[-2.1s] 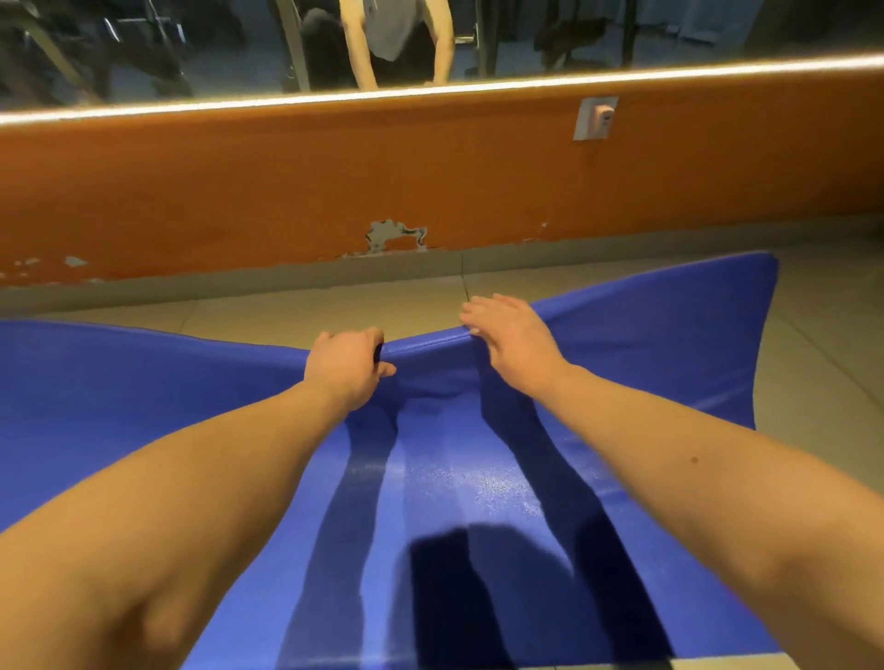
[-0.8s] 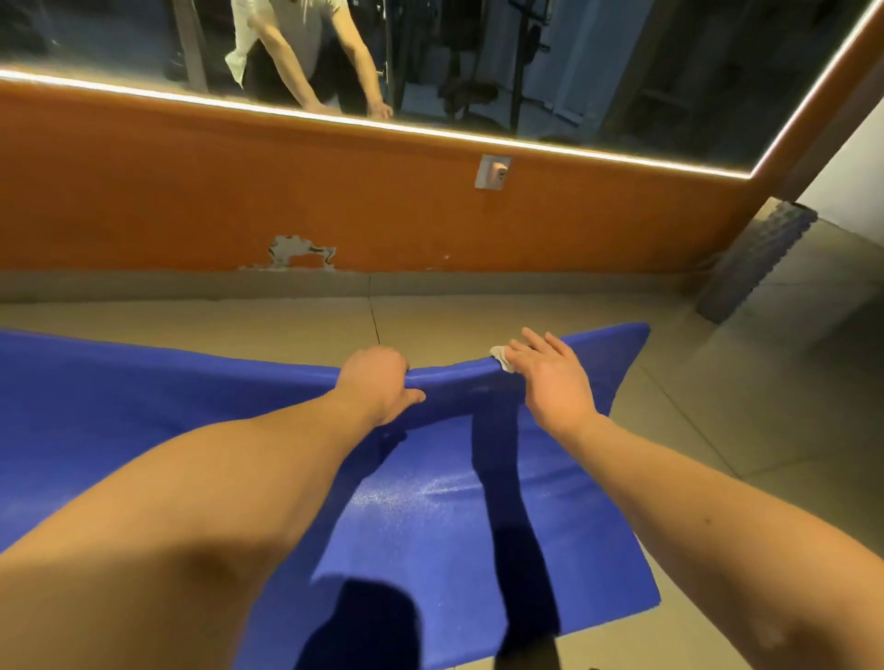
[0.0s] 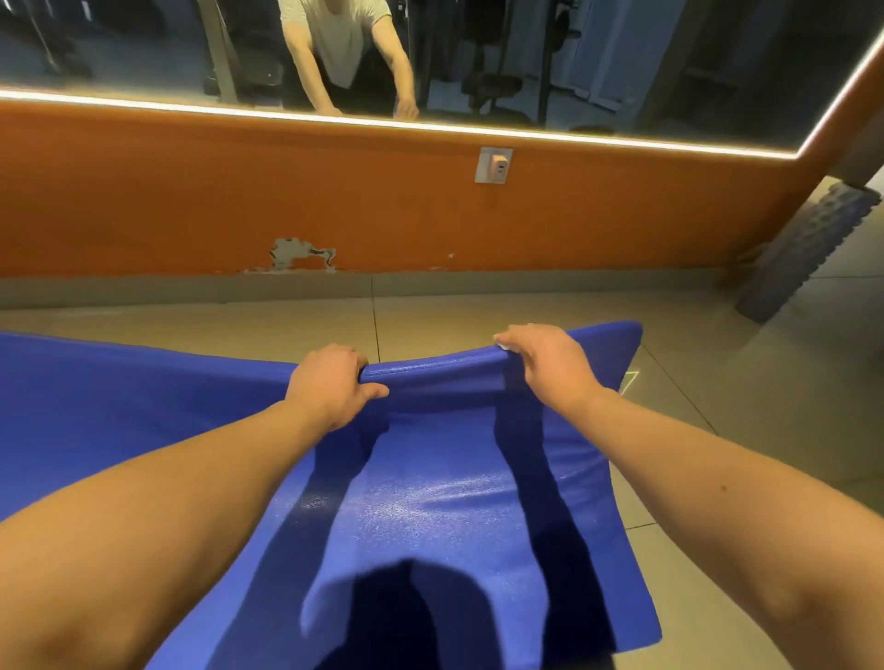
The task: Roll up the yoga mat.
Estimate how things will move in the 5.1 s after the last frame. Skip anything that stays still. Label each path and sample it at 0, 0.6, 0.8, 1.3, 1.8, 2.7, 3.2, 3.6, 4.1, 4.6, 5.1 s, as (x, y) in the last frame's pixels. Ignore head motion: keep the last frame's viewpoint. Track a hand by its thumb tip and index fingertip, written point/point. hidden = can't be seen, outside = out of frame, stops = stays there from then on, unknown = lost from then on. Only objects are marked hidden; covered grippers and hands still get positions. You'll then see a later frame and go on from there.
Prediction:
blue yoga mat: (269, 490) (327, 479) (327, 476) (338, 477) (339, 475) (359, 482) (375, 468) (406, 447) (426, 479) (394, 483) (408, 494)
crumpled white wipe: (504, 345) (528, 353) (545, 345) (544, 347) (584, 353) (598, 353) (646, 344) (633, 349) (635, 397) (606, 397) (597, 412)
left hand: (386, 386)/(351, 389) (481, 386)/(463, 373) (479, 381)/(461, 370) (479, 389)/(460, 377) (485, 388)/(465, 375) (485, 389)/(462, 380) (475, 368)/(457, 362) (581, 372)/(567, 341) (611, 355)/(596, 342) (570, 359)/(552, 345) (560, 381)/(550, 369)
right hand: (538, 355)/(502, 340) (527, 359)/(522, 364) (556, 345)/(548, 352) (557, 351)/(545, 363) (601, 348)/(584, 339) (614, 366)/(598, 350) (660, 353)/(635, 364) (646, 354)/(627, 365) (645, 402)/(623, 409) (623, 426)/(602, 393) (605, 445)/(601, 408)

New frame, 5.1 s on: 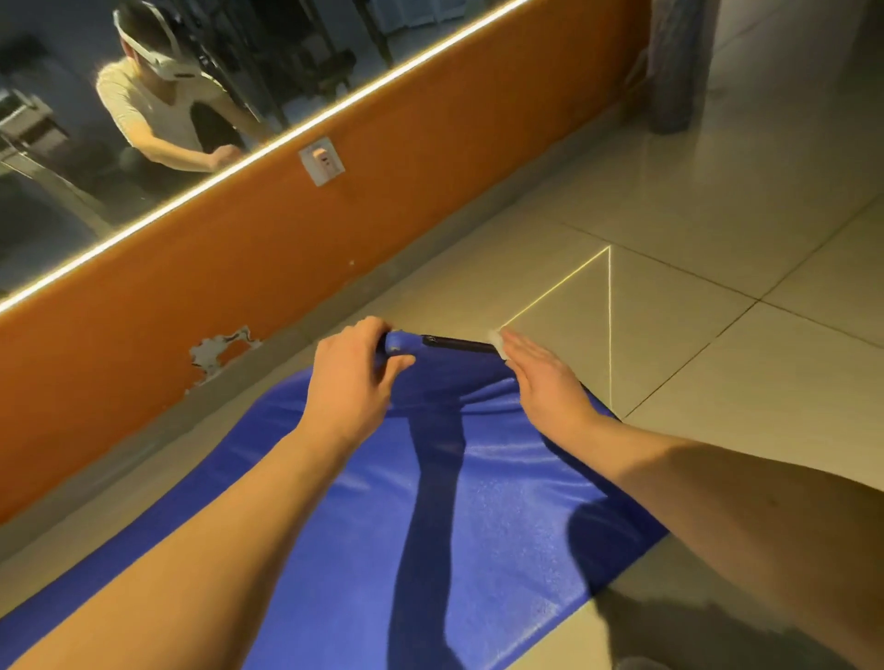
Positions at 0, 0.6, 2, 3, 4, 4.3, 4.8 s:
blue yoga mat: (290, 560) (318, 507) (351, 476) (404, 453) (313, 584) (246, 584) (183, 612)
crumpled white wipe: (499, 343) (494, 326) (605, 406) (667, 458) (646, 424) (611, 352) (506, 338)
left hand: (409, 352)/(390, 347) (446, 316)/(430, 291) (533, 371)/(527, 353) (621, 437)/(595, 397) (583, 529)/(552, 470) (516, 476)/(504, 471) (461, 433)/(454, 418)
right hand: (523, 369)/(500, 336) (507, 339)/(495, 318) (618, 418)/(610, 433) (675, 469)/(664, 476) (649, 422)/(640, 439) (620, 349)/(636, 391) (543, 347)/(512, 342)

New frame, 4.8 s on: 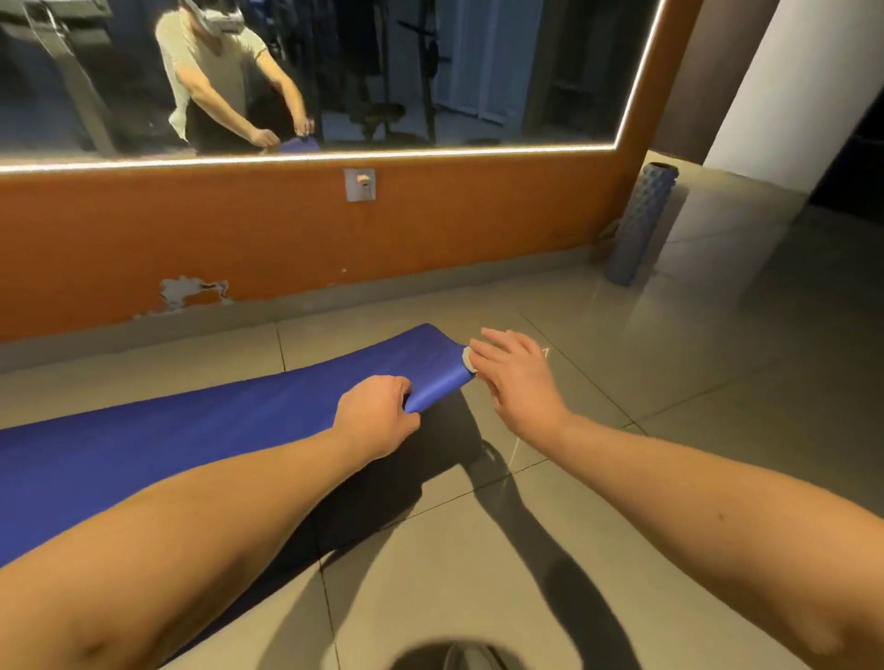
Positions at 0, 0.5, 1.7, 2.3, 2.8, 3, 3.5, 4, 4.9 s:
blue yoga mat: (159, 463) (166, 445) (107, 470) (27, 490) outside outside outside outside outside
crumpled white wipe: (470, 359) (470, 338) (414, 346) (386, 329) (336, 397) (343, 375) (348, 378) (311, 437) (265, 501)
left hand: (414, 412)/(412, 402) (406, 398)/(405, 388) (388, 381)/(397, 349) (396, 330)/(378, 314) (325, 401)/(321, 400) (352, 374)/(329, 386) (360, 385)/(341, 366) (317, 436)/(291, 445) (264, 506)/(246, 505)
right hand: (490, 374)/(473, 363) (500, 354)/(474, 333) (426, 362)/(415, 316) (395, 322)/(389, 320) (381, 341)/(373, 316) (382, 331)/(376, 309) (370, 362)/(358, 351) (373, 363)/(359, 356) (372, 366)/(362, 357)

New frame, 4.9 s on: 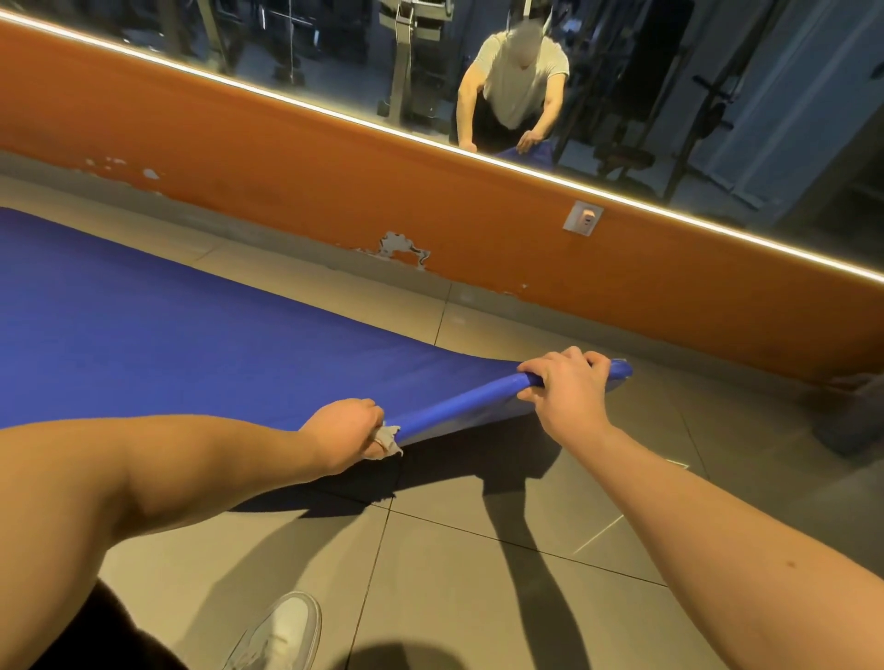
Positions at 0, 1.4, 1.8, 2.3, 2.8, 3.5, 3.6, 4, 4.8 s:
blue yoga mat: (221, 345) (194, 334) (188, 335) (189, 335) (181, 330) (154, 313) (160, 321) (182, 315) (174, 308)
crumpled white wipe: (387, 439) (354, 398) (371, 393) (335, 397) (257, 405) (285, 354) (285, 355) (278, 342) (222, 354)
left hand: (384, 442)/(373, 433) (338, 402)/(335, 392) (372, 389)/(359, 390) (334, 400)/(318, 399) (254, 413)/(241, 408) (268, 365)/(262, 357) (269, 365)/(264, 358) (270, 351)/(255, 353) (205, 357)/(208, 350)
right hand: (526, 384)/(522, 371) (430, 372)/(431, 362) (433, 372)/(433, 364) (432, 366)/(435, 355) (428, 350)/(430, 339) (325, 367)/(329, 341) (315, 375)/(324, 350) (316, 353)/(319, 350) (319, 344)/(318, 343)

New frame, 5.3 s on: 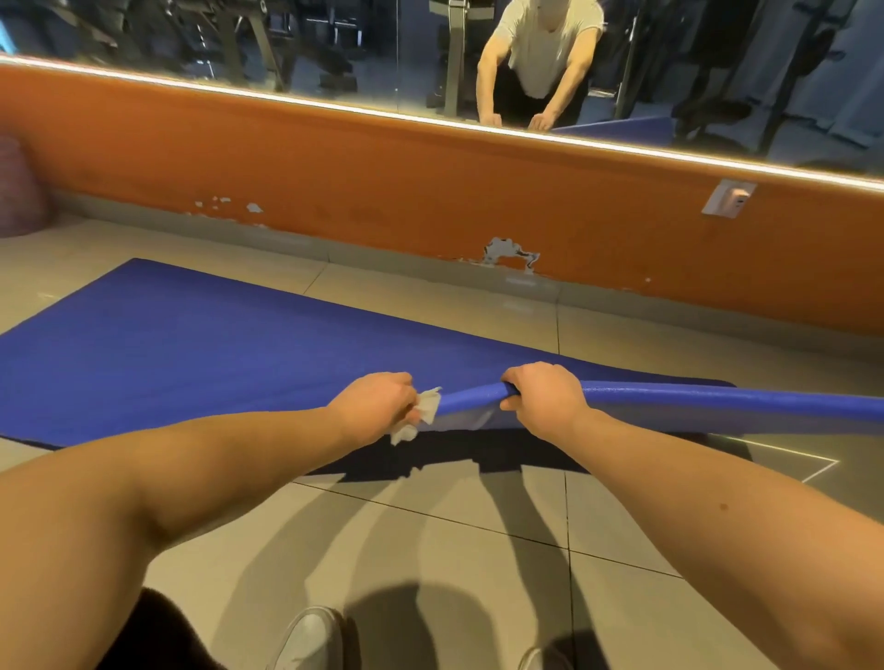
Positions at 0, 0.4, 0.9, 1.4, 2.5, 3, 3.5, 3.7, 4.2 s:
blue yoga mat: (359, 366) (357, 359) (354, 365) (365, 353) (346, 345) (361, 345) (357, 349) (365, 340) (384, 338)
crumpled white wipe: (420, 412) (409, 409) (351, 427) (367, 381) (330, 363) (364, 363) (290, 378) (298, 359) (312, 346)
left hand: (408, 418)/(404, 410) (412, 407)/(401, 407) (357, 437)/(350, 429) (362, 393)/(352, 390) (305, 373)/(310, 364) (341, 368)/(337, 371) (284, 379)/(277, 374) (294, 355)/(279, 367) (302, 343)/(296, 345)
right hand: (509, 395)/(507, 392) (509, 388)/(507, 387) (504, 390)/(503, 387) (421, 410)/(415, 371) (415, 365)/(408, 362) (422, 370)/(412, 368) (412, 360)/(401, 360) (418, 350)/(408, 346) (331, 350)/(337, 337)

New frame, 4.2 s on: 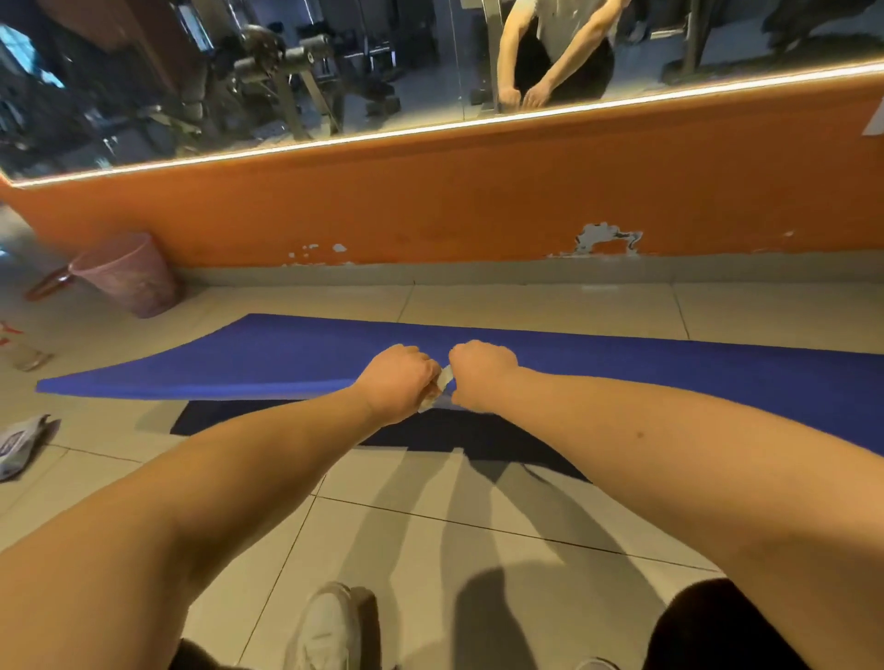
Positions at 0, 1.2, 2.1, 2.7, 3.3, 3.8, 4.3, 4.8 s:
blue yoga mat: (511, 366) (445, 366) (422, 371) (393, 370) (368, 367) (389, 370) (404, 370) (407, 362)
crumpled white wipe: (438, 385) (394, 383) (366, 393) (350, 379) (348, 382) (308, 387) (354, 379) (241, 380)
left hand: (428, 384)/(422, 388) (356, 401)/(378, 373) (334, 409)/(351, 386) (337, 377)/(329, 383) (331, 378)/(326, 385) (274, 395)/(298, 379) (312, 388)/(342, 363) (238, 388)/(242, 368)
right hand: (458, 387)/(461, 372) (461, 382)/(470, 379) (448, 384)/(460, 376) (456, 396)/(448, 388) (372, 392)/(380, 387) (376, 388)/(385, 390) (386, 384)/(387, 385) (375, 363)/(377, 369)

